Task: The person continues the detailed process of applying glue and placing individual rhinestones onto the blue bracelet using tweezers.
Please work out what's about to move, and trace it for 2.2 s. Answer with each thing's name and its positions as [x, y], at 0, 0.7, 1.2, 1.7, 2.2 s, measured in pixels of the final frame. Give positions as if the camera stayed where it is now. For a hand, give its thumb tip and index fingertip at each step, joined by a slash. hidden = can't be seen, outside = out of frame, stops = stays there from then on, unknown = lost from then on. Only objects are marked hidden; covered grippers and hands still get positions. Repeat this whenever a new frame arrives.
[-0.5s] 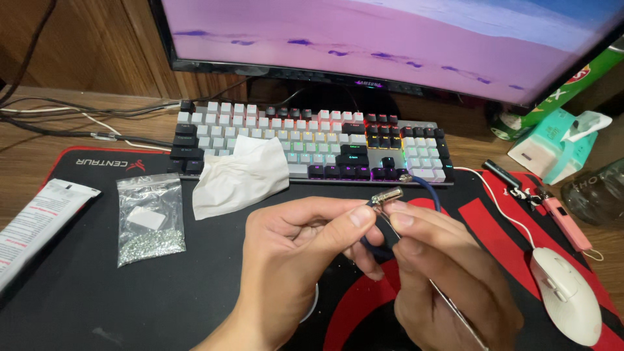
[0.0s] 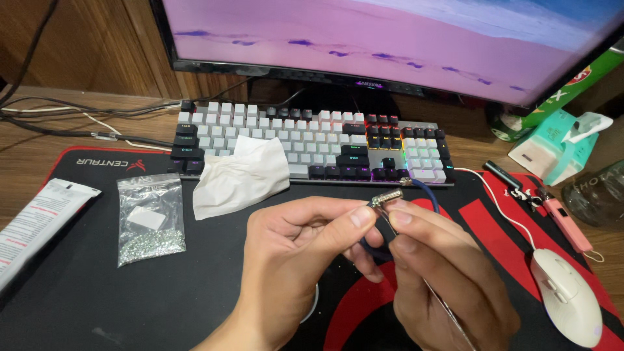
blue bracelet with metal clasp: [388, 197] [378, 203] [375, 196] [387, 203] [389, 205]
metal tweezers: [430, 288] [396, 298] [421, 297] [426, 293] [427, 292]
left hand: [366, 216]/[377, 218] [357, 211]/[363, 217] [353, 205]/[362, 210] [362, 213]/[375, 215] [361, 215]/[378, 217]
right hand: [396, 241]/[404, 241] [379, 274]/[374, 251] [401, 258]/[398, 248] [400, 253]/[404, 248] [403, 249]/[407, 246]

